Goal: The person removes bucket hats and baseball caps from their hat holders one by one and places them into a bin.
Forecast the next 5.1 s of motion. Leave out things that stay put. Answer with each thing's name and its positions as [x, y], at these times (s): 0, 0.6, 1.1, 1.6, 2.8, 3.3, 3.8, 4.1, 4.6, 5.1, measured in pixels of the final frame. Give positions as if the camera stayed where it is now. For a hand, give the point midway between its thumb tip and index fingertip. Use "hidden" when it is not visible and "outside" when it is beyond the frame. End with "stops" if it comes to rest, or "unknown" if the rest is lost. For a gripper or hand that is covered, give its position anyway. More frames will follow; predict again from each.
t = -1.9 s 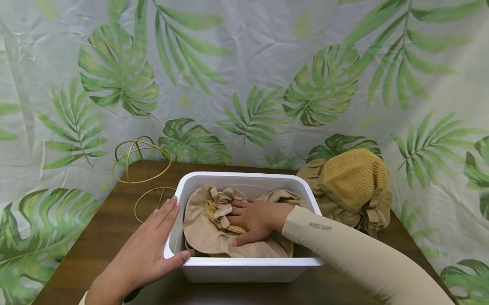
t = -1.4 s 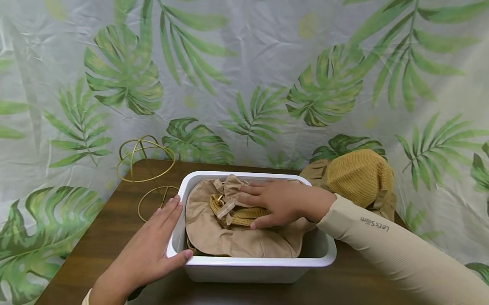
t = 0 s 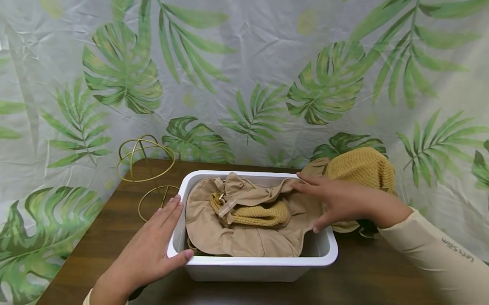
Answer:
beige bucket hat with yellow knit crown: [251, 216] [248, 216] [239, 217] stops
khaki bucket hat with yellow knit crown: [358, 176] [358, 176] [358, 176] [358, 176] [358, 176] [358, 176] [358, 176] [358, 176] [348, 188] [349, 188]
right hand: [302, 204] [294, 207] [269, 211] [255, 218] [269, 209] [314, 175] [362, 164] [375, 155] [373, 153] [370, 155]

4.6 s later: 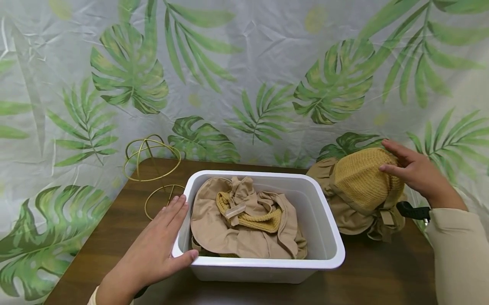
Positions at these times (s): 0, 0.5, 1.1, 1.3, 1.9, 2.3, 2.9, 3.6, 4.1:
khaki bucket hat with yellow knit crown: [361, 190] [361, 190] [362, 190] [361, 190] [361, 189] [361, 186] [366, 184] [367, 184] [373, 178]
right hand: [382, 154] [380, 155] [382, 154] [382, 153] [384, 153] [386, 150] [397, 142] [398, 143] [410, 137]

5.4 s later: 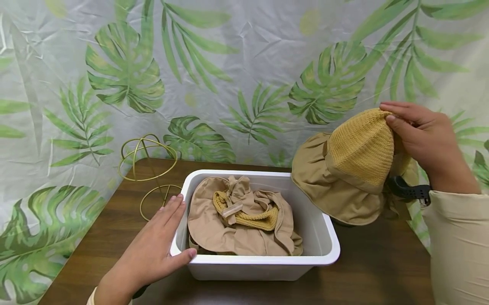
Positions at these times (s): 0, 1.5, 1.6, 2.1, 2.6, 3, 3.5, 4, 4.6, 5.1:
khaki bucket hat with yellow knit crown: [353, 165] [298, 196] [297, 197] [297, 197] [297, 198] [296, 198] [293, 182] [282, 142] [251, 168] [255, 174]
right hand: [383, 112] [302, 142] [301, 143] [305, 149] [303, 157] [302, 153] [303, 130] [311, 98] [268, 155] [266, 190]

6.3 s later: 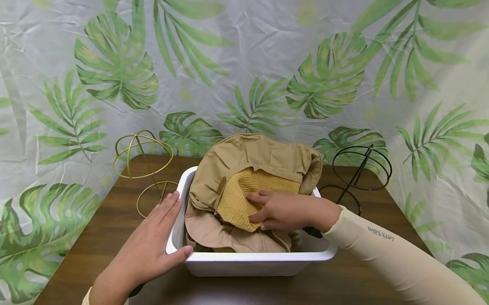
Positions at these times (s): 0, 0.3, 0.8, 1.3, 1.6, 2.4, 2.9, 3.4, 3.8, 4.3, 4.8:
khaki bucket hat with yellow knit crown: [251, 182] [252, 180] [253, 178] [254, 177] [253, 177] [240, 185] [238, 187] [239, 189] [237, 189] [236, 194] [238, 199]
right hand: [259, 224] [260, 216] [273, 176] [291, 156] [286, 166] [258, 206] [256, 212] [254, 212] [252, 210] [253, 211] [254, 217]

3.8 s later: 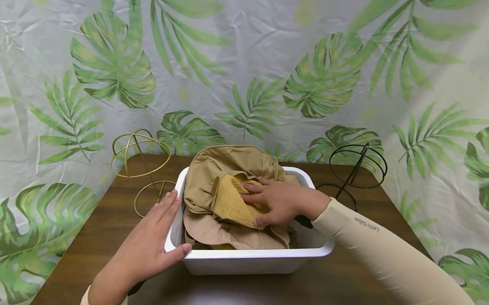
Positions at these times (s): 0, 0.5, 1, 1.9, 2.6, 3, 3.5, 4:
khaki bucket hat with yellow knit crown: [235, 187] [234, 193] [236, 197] [242, 191] [240, 199] [238, 207] [236, 215] [239, 217]
right hand: [250, 208] [251, 210] [252, 216] [243, 164] [231, 187] [228, 204] [228, 215] [228, 219]

